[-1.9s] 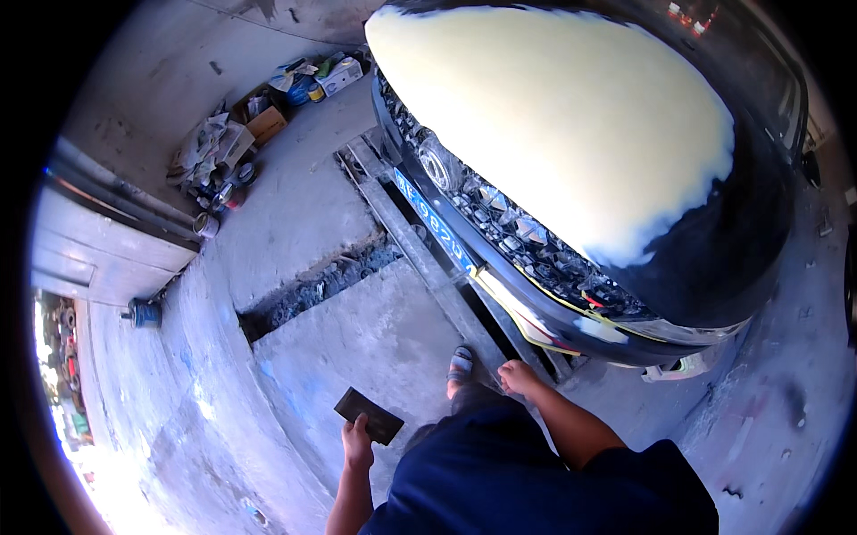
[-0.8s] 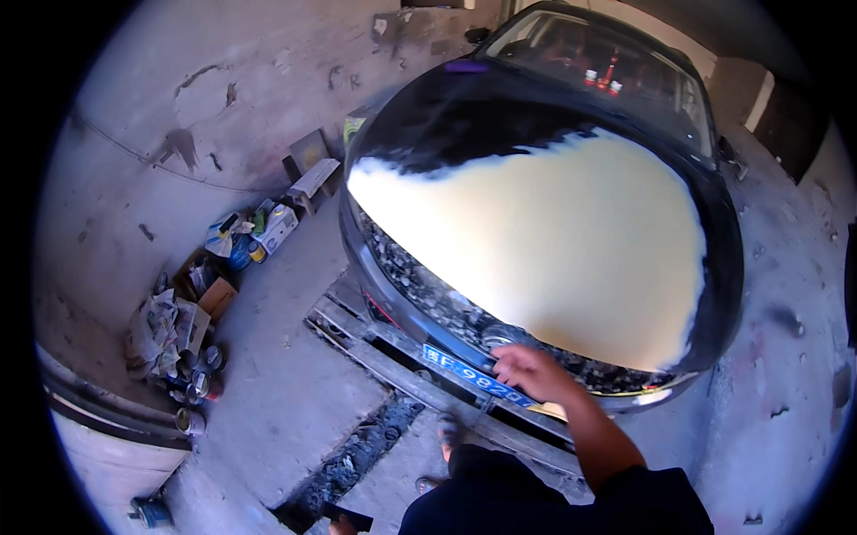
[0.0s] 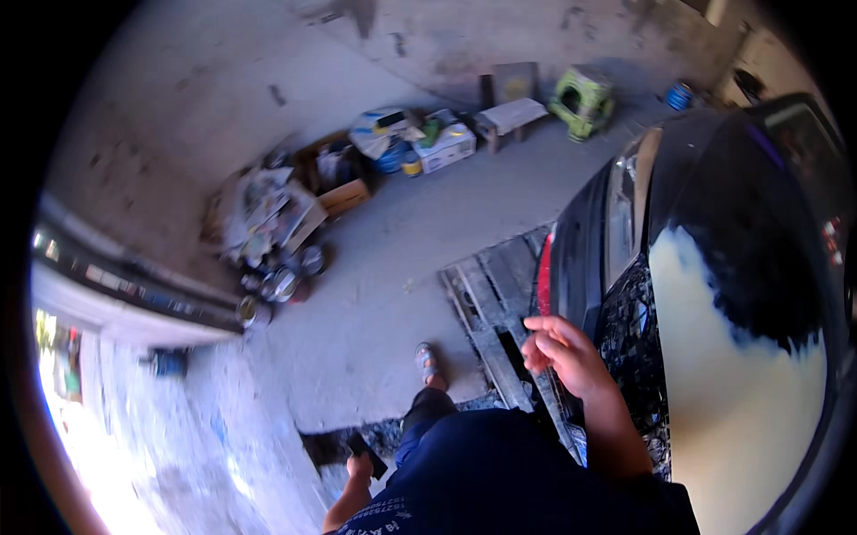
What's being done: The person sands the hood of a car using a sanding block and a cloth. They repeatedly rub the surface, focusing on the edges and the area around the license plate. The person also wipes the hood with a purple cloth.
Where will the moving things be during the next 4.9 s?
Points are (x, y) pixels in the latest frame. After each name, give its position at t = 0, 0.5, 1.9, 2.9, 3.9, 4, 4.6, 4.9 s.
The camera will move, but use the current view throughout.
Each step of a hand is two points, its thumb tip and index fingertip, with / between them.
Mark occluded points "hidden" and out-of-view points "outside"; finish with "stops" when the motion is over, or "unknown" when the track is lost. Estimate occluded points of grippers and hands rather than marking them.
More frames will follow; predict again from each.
flat black rectangular sanding block: (367, 455) (321, 277) hidden (455, 136) (470, 288) (473, 294) (467, 276) (464, 280)
purple cloth: (766, 144) (766, 144) (752, 145) (444, 90) (334, 393) (336, 400) (450, 479) (510, 485)
left hand: (357, 453)/(356, 457) (317, 270)/(311, 270) (433, 127)/(423, 128) (461, 136)/(461, 137) (470, 287)/(471, 278) (473, 293)/(475, 283) (469, 281)/(465, 271) (459, 281)/(454, 269)
right hand: (536, 337)/(522, 323) (685, 134)/(687, 129) (766, 149)/(772, 156) (442, 87)/(495, 107) (340, 412)/(349, 421) (343, 417)/(353, 427) (463, 488)/(472, 491) (529, 493)/(530, 489)

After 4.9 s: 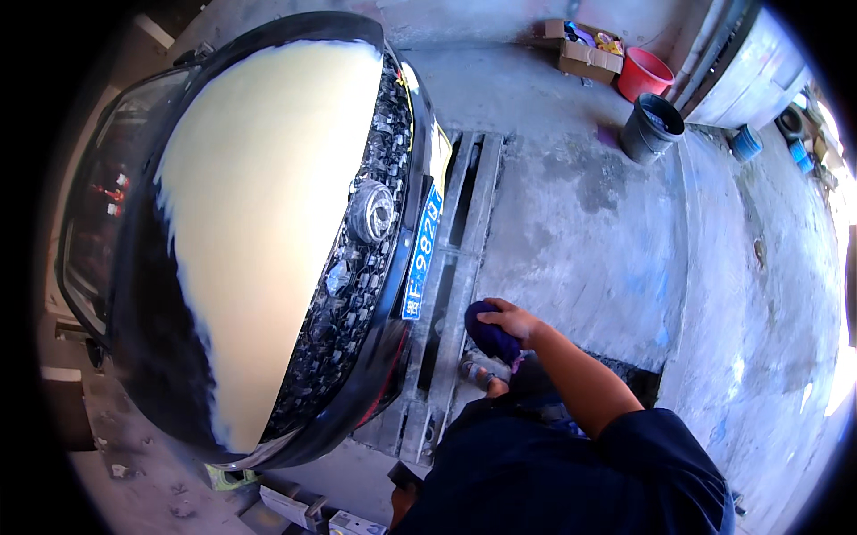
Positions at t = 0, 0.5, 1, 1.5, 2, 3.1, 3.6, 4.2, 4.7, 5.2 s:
flat black rectangular sanding block: (406, 477) (423, 493) (456, 497) (448, 507) (444, 517) (448, 507) hidden hidden hidden hidden
purple cloth: (491, 333) (450, 216) (428, 204) (420, 259) (407, 339) (409, 240) (395, 321) (417, 257) (398, 329) (402, 276)
left hand: (409, 482)/(407, 488) (425, 493)/(419, 500) (461, 494)/(456, 503) (454, 502)/(447, 508) (454, 512)/(445, 516) (449, 491)/(434, 492) (453, 505)/(435, 503) (466, 519)/(444, 517) (457, 513)/(436, 510) (480, 527)/(468, 530)
right hand: (480, 315)/(481, 302) (440, 205)/(444, 195) (422, 198)/(426, 191) (414, 262)/(419, 247) (398, 323)/(396, 312) (403, 247)/(406, 226) (389, 322)/(382, 302) (410, 264)/(419, 242) (393, 345)/(395, 326) (400, 284)/(404, 261)

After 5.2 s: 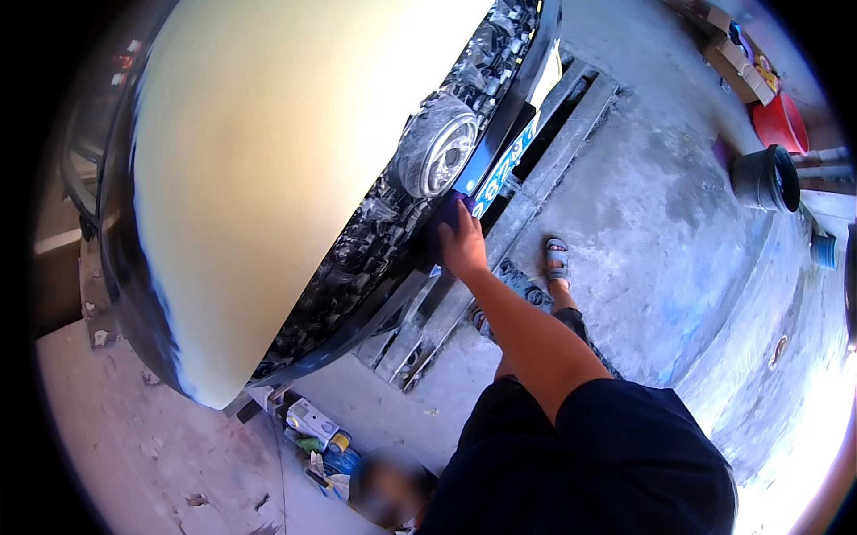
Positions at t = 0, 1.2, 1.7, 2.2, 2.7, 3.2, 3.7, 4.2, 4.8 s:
flat black rectangular sanding block: hidden (411, 461) (413, 477) (406, 483) hidden hidden hidden hidden hidden
purple cloth: (450, 222) (485, 176) (422, 255) (411, 266) (466, 194) (512, 126) (493, 152) (460, 223) (434, 312)
left hand: (428, 493)/(415, 489) (420, 458)/(413, 461) (418, 482)/(416, 491) (412, 488)/(407, 498) unknown
right hand: (444, 232)/(460, 203) (473, 178)/(487, 155) (409, 259)/(427, 233) (397, 273)/(416, 251) (463, 184)/(479, 160) (510, 97)/(522, 80) (485, 136)/(501, 124) (443, 211)/(459, 195) (421, 295)/(422, 279)

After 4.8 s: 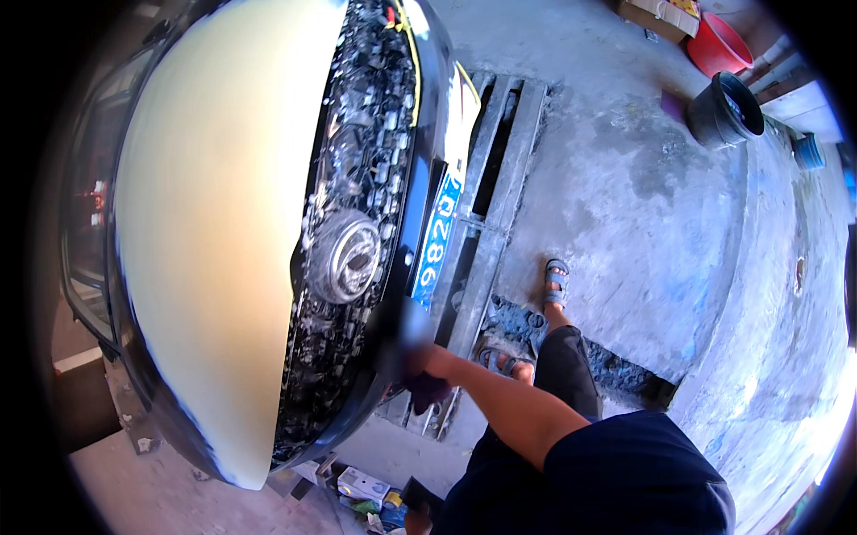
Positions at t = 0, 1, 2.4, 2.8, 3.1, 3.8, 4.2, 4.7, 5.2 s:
flat black rectangular sanding block: hidden (472, 311) (493, 319) (494, 316) (483, 313) (478, 326) (480, 314) (480, 311) (476, 318)
purple cloth: (420, 377) (458, 282) (485, 305) (483, 303) (476, 299) (471, 302) (469, 303) (473, 298) hidden
right hand: (403, 367)/(402, 350) (487, 204)/(475, 230) (423, 143)/(438, 164) (416, 139)/(431, 162) (451, 173)/(454, 175) (407, 207)/(428, 183) (443, 205)/(445, 215) (445, 177)/(442, 182) (425, 158)/(426, 175)

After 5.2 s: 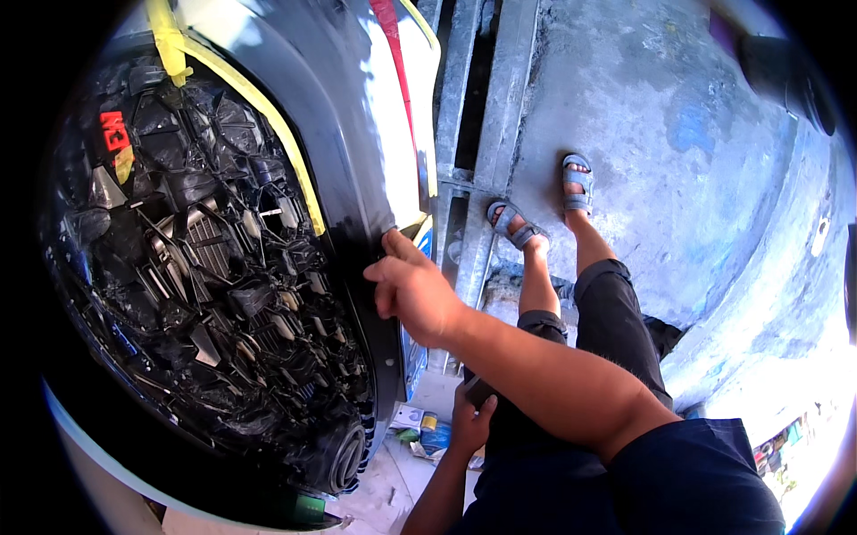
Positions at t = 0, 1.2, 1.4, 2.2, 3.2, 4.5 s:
flat black rectangular sanding block: (479, 391) (469, 392) (476, 381) (477, 383) (480, 381) (468, 346)
left hand: (494, 398)/(485, 381) (487, 396)/(480, 381) (486, 396)/(479, 381) (485, 397)/(479, 384) (487, 395)/(481, 380) (475, 362)/(472, 346)
right hand: (371, 269)/(383, 240) (407, 351)/(388, 304) (428, 315)/(435, 312) (428, 254)/(426, 237) (439, 229)/(427, 204) (607, 260)/(606, 250)

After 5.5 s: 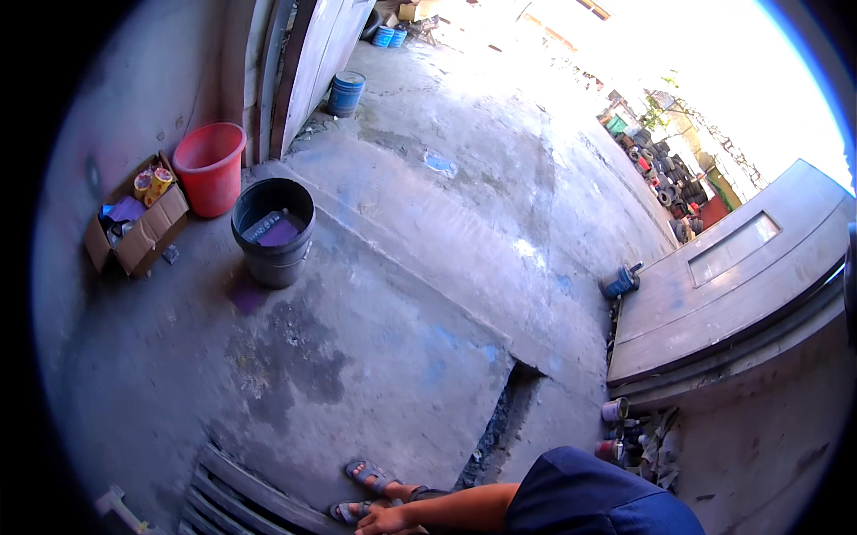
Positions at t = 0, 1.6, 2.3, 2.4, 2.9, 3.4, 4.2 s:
flat black rectangular sanding block: hidden hidden (333, 437) (342, 427) (363, 422) (388, 414) (367, 365)
left hand: outside (359, 487)/(356, 485) (332, 477)/(317, 473) (314, 470)/(299, 461) (410, 389)/(421, 373) (434, 412)/(437, 388) (381, 531)/(402, 534)
right hand: (355, 531)/outside (394, 461)/(391, 469) (361, 475)/(363, 484) (364, 460)/(363, 469) (330, 444)/(325, 450) (344, 430)/(338, 441) (366, 363)/(368, 380)

